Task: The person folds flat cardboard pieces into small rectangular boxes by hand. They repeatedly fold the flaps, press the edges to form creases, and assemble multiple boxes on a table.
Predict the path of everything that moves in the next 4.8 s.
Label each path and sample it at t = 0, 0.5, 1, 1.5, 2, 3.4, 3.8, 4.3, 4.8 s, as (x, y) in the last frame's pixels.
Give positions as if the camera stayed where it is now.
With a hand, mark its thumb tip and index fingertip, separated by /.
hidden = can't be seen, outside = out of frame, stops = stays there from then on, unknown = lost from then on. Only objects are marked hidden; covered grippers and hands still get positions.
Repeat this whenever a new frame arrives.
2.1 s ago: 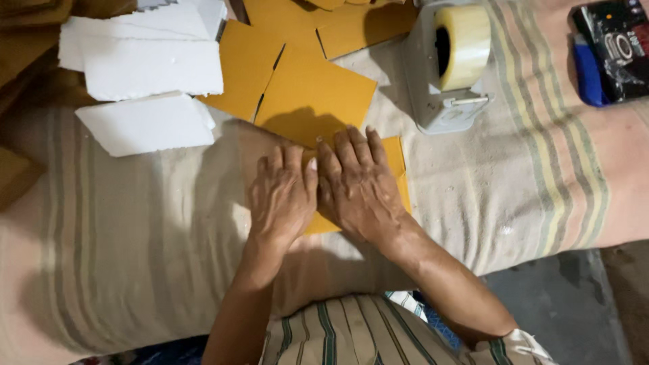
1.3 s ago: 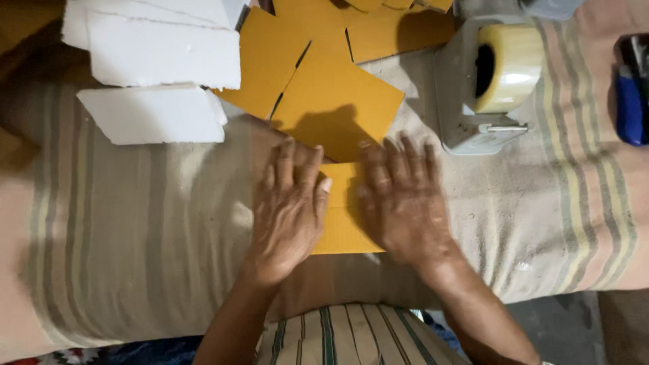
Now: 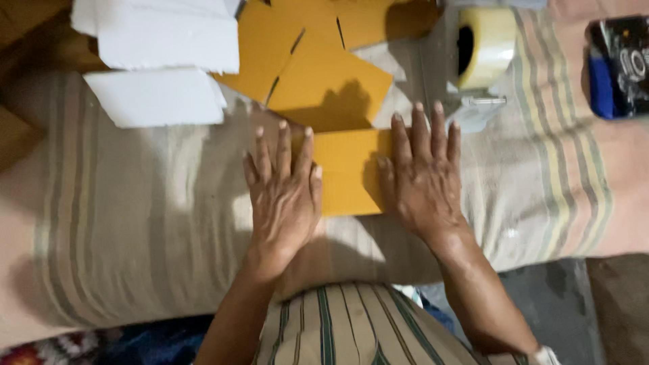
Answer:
small folded yellow cardboard box: (347, 172) (344, 177) (351, 185) (354, 185) (362, 146) (348, 163) (350, 165) (353, 167) (351, 183)
left hand: (319, 169)/(308, 130) (323, 128)/(315, 133) (338, 149)/(313, 127) (331, 169)/(293, 131) (324, 207)/(290, 143) (316, 181)/(308, 148) (321, 175)/(312, 146) (342, 132)/(327, 132) (341, 153)/(320, 150)
right hand: (378, 157)/(395, 112) (362, 139)/(368, 136) (351, 152)/(368, 132) (378, 160)/(406, 121) (398, 185)/(432, 124) (323, 151)/(331, 127) (351, 139)/(370, 121) (361, 133)/(379, 131) (348, 158)/(377, 139)

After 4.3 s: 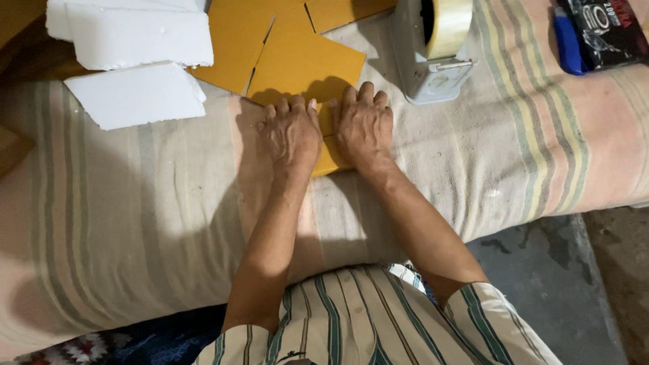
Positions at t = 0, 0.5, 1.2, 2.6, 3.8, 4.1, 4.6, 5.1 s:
small folded yellow cardboard box: (330, 138) (328, 151) (323, 154) (328, 151) (323, 156) stops
left hand: (314, 102)/(301, 105) (316, 123)/(296, 124) (309, 131)/(295, 119) (308, 162)/(296, 130) (324, 212)/(323, 151) (312, 205)/(306, 145) (313, 198)/(306, 143) (304, 143)/(298, 124)
right hand: (333, 103)/(352, 101) (322, 126)/(349, 105) (331, 129)/(351, 112) (315, 154)/(327, 118) (332, 206)/(326, 128) (351, 193)/(337, 127) (350, 187)/(341, 135) (315, 131)/(321, 120)

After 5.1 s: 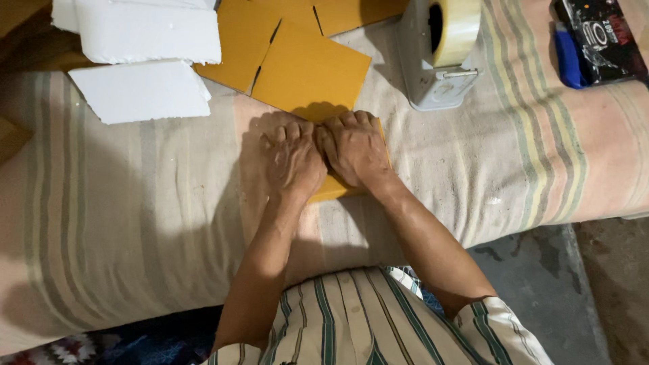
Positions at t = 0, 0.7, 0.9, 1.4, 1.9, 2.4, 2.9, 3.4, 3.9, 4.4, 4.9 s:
small folded yellow cardboard box: (331, 159) (328, 163) (330, 163) (331, 165) (329, 163) (330, 163) (327, 163) (335, 170) (331, 175) (334, 177) (333, 171)
left hand: (311, 147)/(305, 128) (319, 132)/(307, 135) (298, 134)/(286, 135) (303, 141)/(290, 137) (320, 206)/(319, 154) (323, 210)/(318, 150) (307, 157)/(268, 138) (322, 173)/(275, 143) (312, 177)/(279, 146) (302, 176)/(284, 154) (304, 177)/(279, 145)
right hand: (323, 136)/(329, 125) (321, 128)/(335, 128) (347, 124)/(359, 125) (350, 134)/(367, 123) (333, 206)/(330, 136) (325, 206)/(330, 138) (342, 161)/(370, 130) (353, 171)/(408, 127) (351, 167)/(400, 124) (375, 151)/(385, 131) (363, 157)/(381, 131)

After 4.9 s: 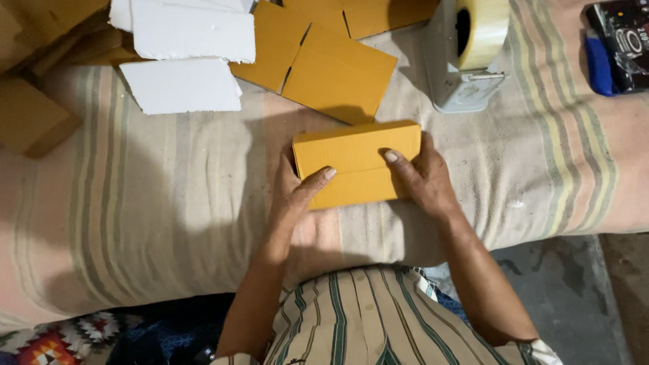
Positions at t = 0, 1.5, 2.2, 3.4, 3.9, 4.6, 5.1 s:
left hand: (330, 170)/(307, 140) (340, 125)/(338, 120) (342, 203)/(345, 141) (342, 146)/(330, 121) (334, 130)/(331, 124) (329, 128)/(320, 134) (342, 170)/(338, 136)
right hand: (388, 153)/(406, 129) (353, 121)/(359, 122) (355, 209)/(356, 133) (356, 143)/(371, 124) (346, 128)/(354, 124) (363, 123)/(377, 127) (352, 171)/(372, 122)

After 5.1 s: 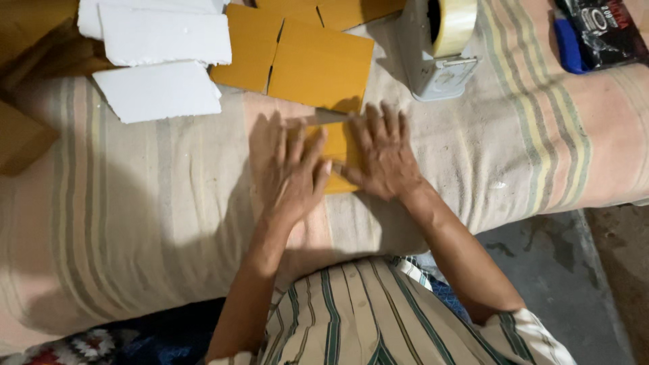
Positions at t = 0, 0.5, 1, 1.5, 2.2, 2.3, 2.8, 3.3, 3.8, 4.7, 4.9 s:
small folded yellow cardboard box: (335, 157) (331, 156) (335, 155) (336, 156) (336, 157) (336, 156) (334, 155) (334, 157) (331, 157) (337, 147) (339, 145)
left hand: (326, 162)/(319, 129) (320, 200)/(313, 145) (320, 202)/(307, 144) (324, 137)/(311, 114) (307, 138)/(298, 117) (321, 154)/(315, 124) (327, 202)/(318, 148) (323, 138)/(295, 127) (334, 150)/(265, 124) (322, 142)/(300, 125) (312, 135)/(296, 127)
right hand: (335, 162)/(351, 111) (352, 197)/(349, 123) (348, 193)/(355, 126) (344, 134)/(355, 113) (349, 127)/(361, 116) (341, 145)/(359, 114) (340, 198)/(338, 125) (335, 144)/(363, 123) (339, 144)/(377, 106) (327, 136)/(357, 93) (332, 124)/(350, 87)

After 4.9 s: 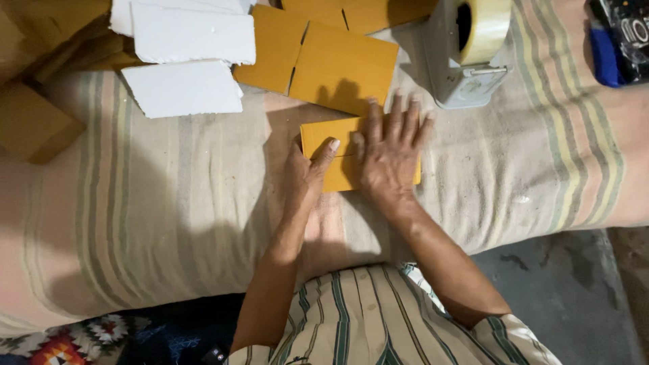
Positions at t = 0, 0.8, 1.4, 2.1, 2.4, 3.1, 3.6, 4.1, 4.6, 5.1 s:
small folded yellow cardboard box: (360, 153) (361, 155) (356, 151) outside hidden hidden hidden hidden hidden hidden
yellow cardboard box blank with flaps: (317, 61) (317, 61) (317, 61) (317, 61) (317, 61) (366, 75) (363, 122) (364, 135) (367, 120) (364, 127)
left hand: (334, 142)/(317, 133) (311, 148)/(313, 138) (312, 157)/(294, 128) outside (232, 71)/(229, 70) (317, 119)/(324, 114) (248, 142)/(264, 122) (277, 131)/(300, 97) (275, 142)/(276, 86) (324, 133)/(287, 101)
right hand: (355, 132)/(375, 95) (413, 125)/(418, 107) (419, 132)/(409, 118) (410, 133)/(402, 124) (406, 138)/(400, 128) (418, 96)/(412, 98) (430, 151)/(438, 114) (482, 156)/(434, 117) (433, 163)/(456, 88) (412, 136)/(427, 102)

